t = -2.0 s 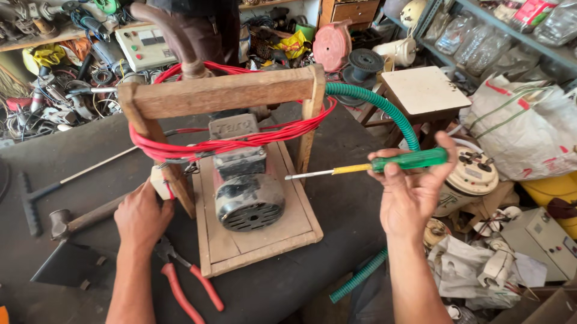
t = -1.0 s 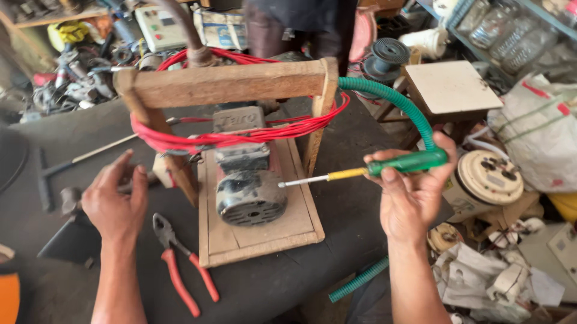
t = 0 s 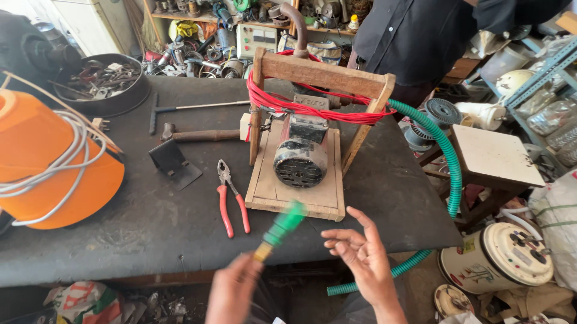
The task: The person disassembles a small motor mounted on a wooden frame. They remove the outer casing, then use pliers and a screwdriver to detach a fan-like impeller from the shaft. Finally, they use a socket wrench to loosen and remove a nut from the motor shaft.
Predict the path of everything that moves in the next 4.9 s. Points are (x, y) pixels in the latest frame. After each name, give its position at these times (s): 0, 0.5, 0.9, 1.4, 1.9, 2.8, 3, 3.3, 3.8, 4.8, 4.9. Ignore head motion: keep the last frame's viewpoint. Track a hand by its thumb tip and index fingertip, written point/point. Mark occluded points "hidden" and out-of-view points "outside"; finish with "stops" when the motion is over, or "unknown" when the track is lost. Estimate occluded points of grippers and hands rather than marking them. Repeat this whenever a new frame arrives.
green-handled screwdriver: (267, 247) (193, 198) (199, 190) stops
red-handled pliers: (229, 189) (229, 189) (233, 187) (255, 230) (322, 248) (364, 182) (377, 167) (377, 177) (377, 161) (362, 133) (360, 132)
left hand: (258, 263)/(258, 255) (189, 219)/(182, 199) (198, 210)/(189, 193) (202, 210)/(192, 198) (212, 214)/(205, 202) (222, 211)/(216, 198) (221, 213)/(216, 199) (217, 212)/(211, 199) (210, 207)/(203, 197) (193, 193)/(184, 181) (191, 194)/(182, 184)
right hand: (339, 245)/(347, 211) (236, 248)/(235, 218) (238, 227)/(233, 205) (281, 264)/(278, 233) (381, 268)/(361, 244) (414, 201)/(403, 167) (414, 196)/(407, 163) (399, 207)/(398, 200) (417, 173)/(404, 159) (391, 117)/(369, 119) (388, 118)/(372, 118)

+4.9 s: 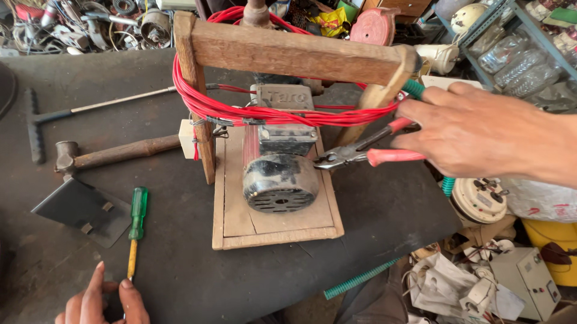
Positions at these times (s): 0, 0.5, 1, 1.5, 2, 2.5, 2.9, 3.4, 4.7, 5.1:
red-handled pliers: (370, 150) (382, 164) (395, 175) (385, 166) (408, 192) (426, 231) (455, 253) stops
left hand: (119, 285)/(97, 274) (119, 302)/(94, 288) (122, 317)/(96, 306) (118, 309)/(91, 299) (119, 315)/(92, 307) outside/(98, 318) outside outside outside outside
right hand: (434, 148)/(401, 141) (434, 153)/(422, 136) (462, 181)/(431, 162) (434, 172)/(420, 163) (450, 188)/(443, 164) (431, 244)/(438, 221) (359, 206)/(361, 200) (364, 213)/(366, 204) (362, 212)/(361, 204) (376, 283)/(389, 241)

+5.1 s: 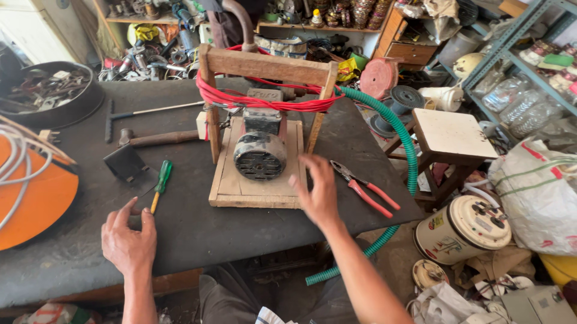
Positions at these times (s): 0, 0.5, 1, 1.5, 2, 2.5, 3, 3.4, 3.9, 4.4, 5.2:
red-handled pliers: (357, 183) (357, 183) (357, 183) (334, 152) (349, 171) (258, 171) (260, 166) (267, 157) (263, 168) (278, 149) (282, 153)
motor on wooden frame with red cable: (262, 120) (260, 121) (278, 113) (283, 105) (281, 102) (279, 102) (275, 101) (272, 100) (271, 100) (265, 99) (263, 98)
left hand: (146, 209)/(137, 201) (180, 106)/(193, 97) (191, 124)/(205, 107) (195, 116)/(211, 103) (191, 115)/(209, 104) stops
right hand: (289, 177)/(300, 156) (274, 186)/(284, 176) (304, 164)/(304, 156) (327, 160)/(337, 141) (349, 185)/(351, 181) (258, 201)/(251, 180) (255, 186)/(253, 172) (263, 170)/(256, 165) (253, 181)/(253, 167) (278, 151)/(268, 155) (279, 158)/(270, 157)

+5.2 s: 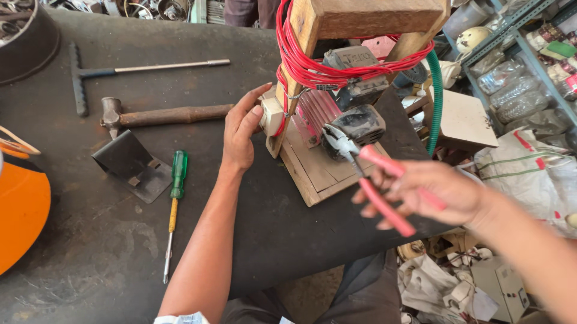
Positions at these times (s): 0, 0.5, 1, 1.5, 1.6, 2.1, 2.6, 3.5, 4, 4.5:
red-handled pliers: (363, 163) (300, 216) stops
round black vented fan cover: (356, 131) (356, 131) (356, 131) (356, 131) (356, 131) (351, 134) (356, 137) (230, 167) (218, 171) (208, 162)
left hand: (259, 110)/(270, 87) (259, 110)/(271, 87) (260, 109)/(270, 86) (259, 109)/(269, 86) (259, 109)/(270, 87) (260, 110)/(271, 87) (258, 110)/(271, 87) (116, 100)/(115, 57) (124, 98)/(128, 60) (146, 96)/(151, 61)
right hand: (396, 188)/(364, 175) (320, 220)/(322, 198) (330, 131)/(318, 117) (326, 130)/(313, 115) (328, 132)/(314, 118) (318, 160)/(379, 108) (334, 158)/(382, 115) (227, 210)/(241, 129) (225, 213)/(251, 142) (290, 247)/(284, 218)

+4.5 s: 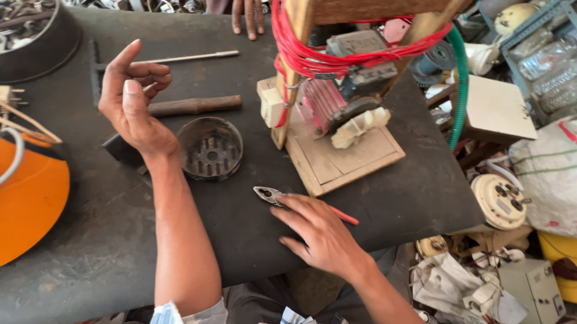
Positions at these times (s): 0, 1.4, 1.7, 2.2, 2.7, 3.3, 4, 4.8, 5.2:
red-handled pliers: (302, 206) (338, 220) (338, 219) (412, 210) (465, 180) (441, 144) (448, 146) (471, 117) (453, 164)
left hand: (131, 84)/(139, 50) (360, 162)/(381, 128) (365, 160)/(389, 131) (361, 153)/(382, 125) (361, 142)/(378, 114) (354, 139)/(373, 106) (351, 139)/(372, 106) stops
right hand: (284, 237)/(277, 208) (340, 248)/(343, 226) (355, 251)/(353, 223) (452, 222)/(475, 186) (526, 208)/(526, 205) (501, 184)/(503, 183) (518, 192)/(533, 186) (523, 133)/(542, 123) (517, 215)/(534, 212)

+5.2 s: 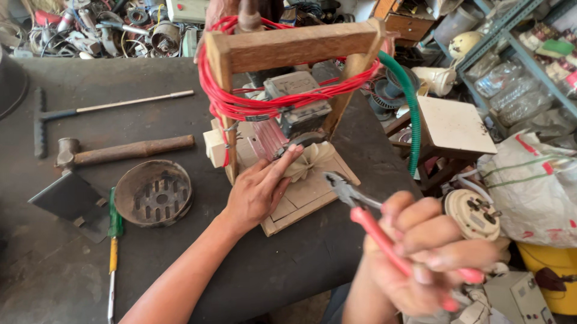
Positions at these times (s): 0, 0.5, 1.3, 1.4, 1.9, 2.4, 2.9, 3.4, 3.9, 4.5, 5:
red-handled pliers: (362, 207) (370, 206) (351, 196) (349, 192) (353, 194) (360, 185) (345, 143) (337, 136) (339, 133) (365, 138) (412, 197)
left hand: (287, 179)/(293, 145) (289, 178)/(291, 147) (287, 178)/(288, 146) (289, 178)/(287, 145) (288, 178)/(289, 144) (287, 180)/(288, 144) (284, 179)/(285, 138) (284, 177)/(280, 136) (283, 179)/(273, 136) (285, 178)/(271, 136) (295, 188)/(285, 147)
right hand: (421, 261)/(439, 256) (423, 267)/(418, 259) (404, 261)/(407, 258) (386, 247)/(394, 243) (406, 223)/(413, 214) (432, 190)/(439, 168) (392, 101)/(380, 98) (367, 89)/(350, 87) (358, 81)/(343, 86) (383, 97)/(372, 92) (486, 183)/(484, 181)

